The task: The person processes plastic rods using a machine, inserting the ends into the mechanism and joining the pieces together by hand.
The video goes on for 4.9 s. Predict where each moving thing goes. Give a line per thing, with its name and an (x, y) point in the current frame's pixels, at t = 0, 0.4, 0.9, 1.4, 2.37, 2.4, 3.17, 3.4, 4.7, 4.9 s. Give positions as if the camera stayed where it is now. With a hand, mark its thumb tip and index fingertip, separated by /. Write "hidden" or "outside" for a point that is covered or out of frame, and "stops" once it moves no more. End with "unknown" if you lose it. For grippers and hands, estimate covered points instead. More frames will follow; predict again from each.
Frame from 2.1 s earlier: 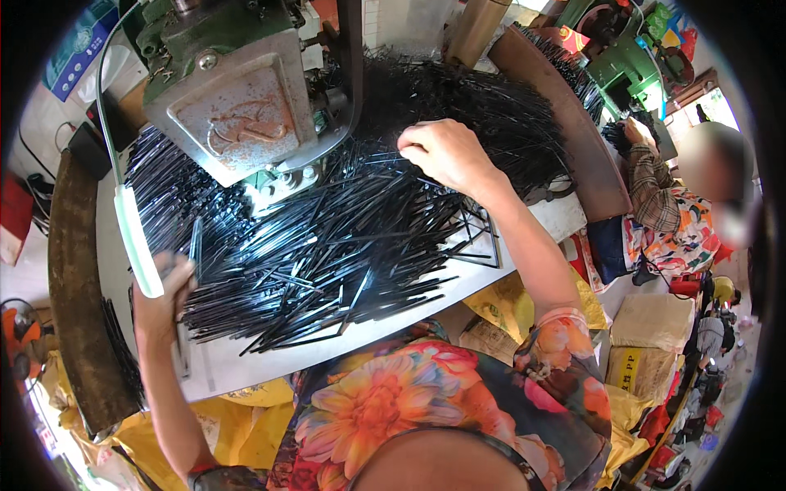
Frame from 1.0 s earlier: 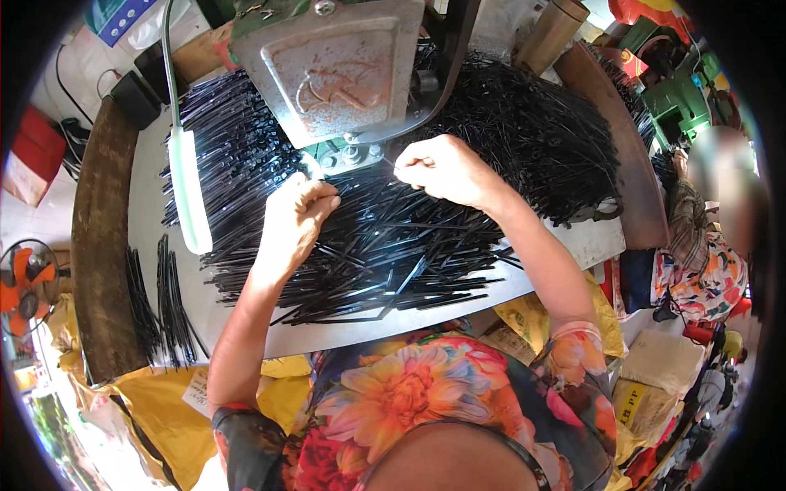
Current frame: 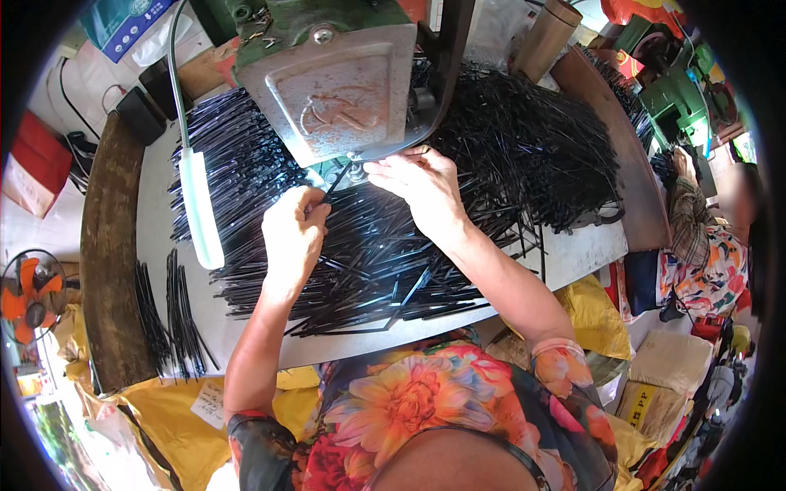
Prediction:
short black rod: (330, 189) (333, 190) (335, 188) (336, 188) (407, 212) (415, 210) (405, 219) (415, 209) (391, 198) (392, 200)
thin black wire rod: hidden hidden hidden hidden (385, 193) (392, 192) (382, 195) (392, 174) hidden hidden
left hand: (325, 207)/(321, 194) (326, 208)/(322, 199) (325, 209)/(321, 200) (326, 207)/(323, 198) (368, 207)/(366, 212) (376, 207)/(375, 210) (308, 248)/(305, 239) (278, 247)/(275, 237) (328, 196)/(331, 179) (323, 197)/(329, 177)
right hand: (400, 156)/(391, 155) (394, 154)/(386, 152) (391, 155)/(389, 153) (390, 155)/(388, 154) (397, 177)/(392, 177) (407, 175)/(403, 176) (390, 209)/(389, 218) (393, 184)/(405, 204) (369, 174)/(382, 194) (369, 174)/(382, 195)

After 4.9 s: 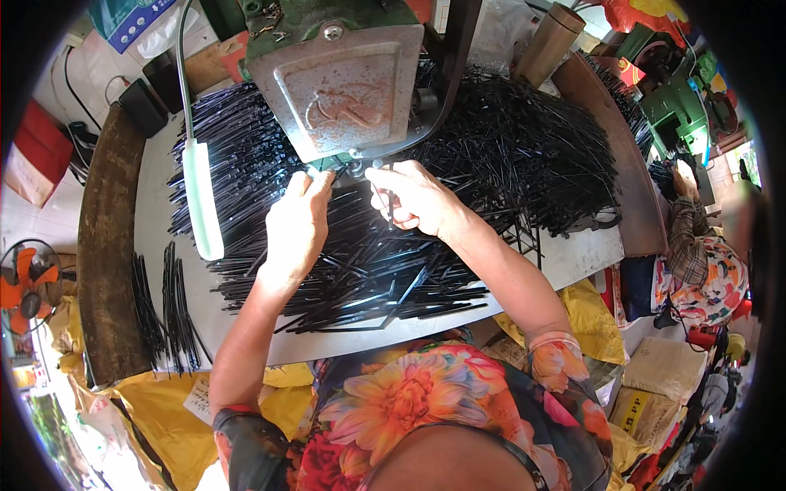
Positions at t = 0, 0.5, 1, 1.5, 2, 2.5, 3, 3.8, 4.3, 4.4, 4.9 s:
short black rod: (391, 199) (390, 195) (381, 203) (352, 206) (353, 207) (337, 174) hidden hidden (361, 226) (327, 239) (344, 256)
long black rod: (329, 183) (306, 205) (320, 238) (324, 224) (326, 223) (322, 178) hidden hidden (352, 223) (328, 232) (320, 244)
left hand: (322, 194)/(328, 175) (301, 217)/(304, 204) (329, 216)/(333, 224) (306, 240)/(320, 214) (301, 242)/(319, 213) (367, 222)/(363, 207) (323, 159)/(336, 167) (313, 165)/(324, 169) (327, 182)/(329, 177) (335, 192)/(341, 185) (345, 201)/(347, 204)
right hand: (368, 173)/(381, 194) (367, 173)/(380, 193) (361, 181)/(372, 199) (351, 216)/(341, 208) (353, 216)/(339, 207) (409, 149)/(396, 154) (405, 147)/(387, 150) (411, 163)/(401, 170) (549, 157)/(551, 152) (549, 149)/(551, 146) (537, 144)/(538, 137)

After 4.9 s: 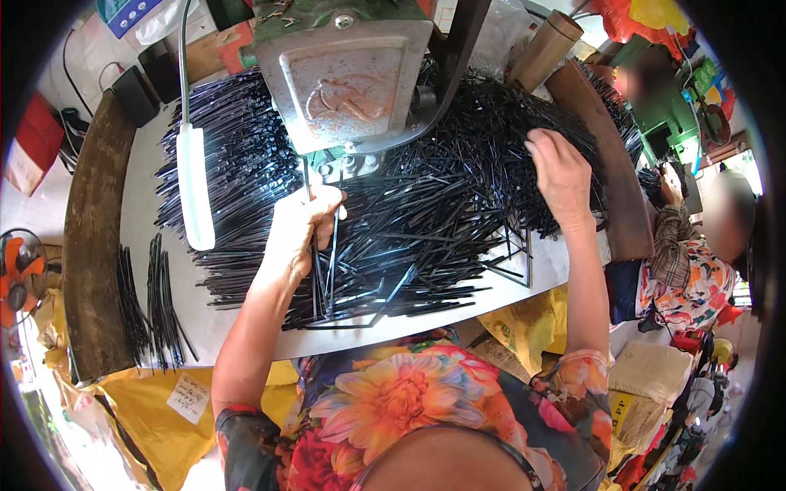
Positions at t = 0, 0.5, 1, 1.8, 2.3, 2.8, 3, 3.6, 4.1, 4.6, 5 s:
short black rod: (334, 252) (327, 235) (328, 234) (332, 233) (333, 235) (333, 236) (328, 234) (337, 231) (335, 224) (256, 265) hidden
long black rod: (311, 239) (307, 238) (309, 238) (314, 237) (315, 239) (315, 238) (309, 236) (324, 235) (319, 231) (244, 268) hidden
long thin black rod: hidden (410, 212) (407, 214) (404, 217) (405, 222) (404, 225) (402, 234) (364, 238) (352, 242) (275, 245) hidden
left hand: (337, 196)/(338, 200) (332, 198)/(331, 192) (334, 193)/(333, 182) (338, 193)/(336, 177) (338, 193)/(336, 178) (337, 193)/(337, 181) (335, 199)/(334, 203) (342, 191)/(341, 196) (338, 185)/(338, 197) (258, 212)/(261, 216) (170, 298)/(139, 278)
right hand: (530, 147)/(532, 140) (365, 168)/(369, 180) (360, 165)/(365, 179) (362, 165)/(374, 182) (362, 165)/(372, 183) (361, 167)/(368, 185) (363, 175)/(364, 186) (352, 168)/(354, 186) (374, 170)/(373, 179) (430, 147)/(439, 155) (425, 146)/(437, 152)

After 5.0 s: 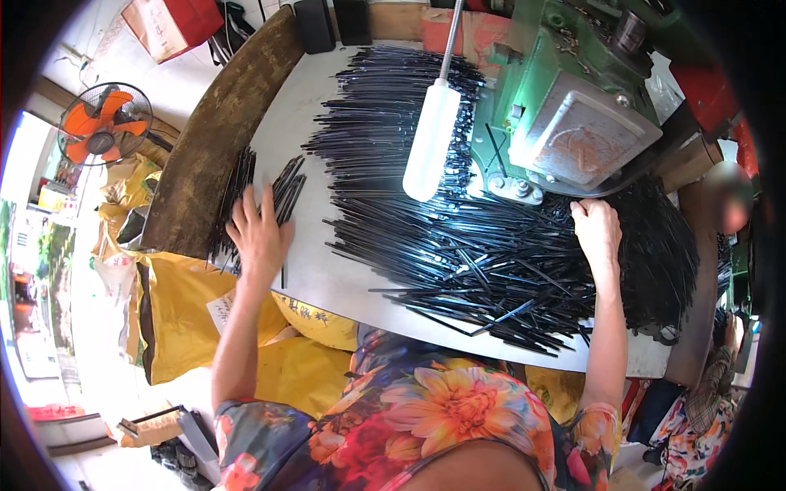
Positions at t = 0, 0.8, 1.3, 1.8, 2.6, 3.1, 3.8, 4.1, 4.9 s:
thin black wire rod: hidden (594, 227) (593, 239) (614, 238) (528, 223) (522, 218) hidden hidden hidden
short black rod: hidden hidden hidden hidden hidden hidden (497, 186) (500, 186) (537, 224)
left hand: (278, 218)/(257, 185) (306, 102)/(319, 105) (361, 120)/(348, 110) (465, 221)/(475, 214) (480, 227)/(484, 221) (482, 224)/(496, 210) (488, 193)/(493, 184) (493, 192)/(497, 183) (447, 183)/(451, 175)
right hand: (574, 202)/(580, 211) (601, 246)/(601, 249) (604, 248)/(604, 252) (631, 242)/(631, 247) (541, 236)/(540, 229) (531, 229)/(531, 234) (532, 202)/(533, 215) stops

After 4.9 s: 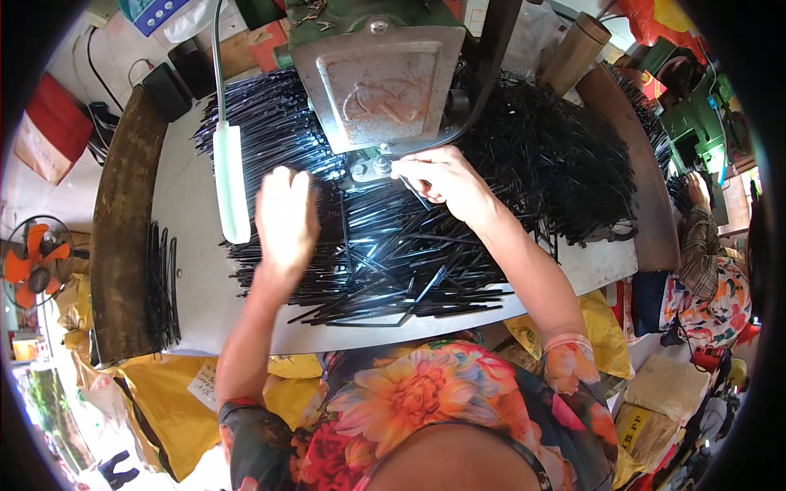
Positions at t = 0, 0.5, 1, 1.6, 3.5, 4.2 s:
short black rod: (415, 191) (447, 185) hidden hidden hidden hidden
left hand: (314, 194)/(314, 185) (314, 195)/(322, 179) (370, 189)/(368, 197) (379, 182)/(373, 183) (373, 185)/(367, 190) (377, 185)/(369, 190)
right hand: (403, 167)/(406, 183) (437, 166)/(432, 171) (447, 150)/(439, 151) (459, 131)/(447, 132) (449, 127)/(435, 126) (451, 127)/(437, 127)

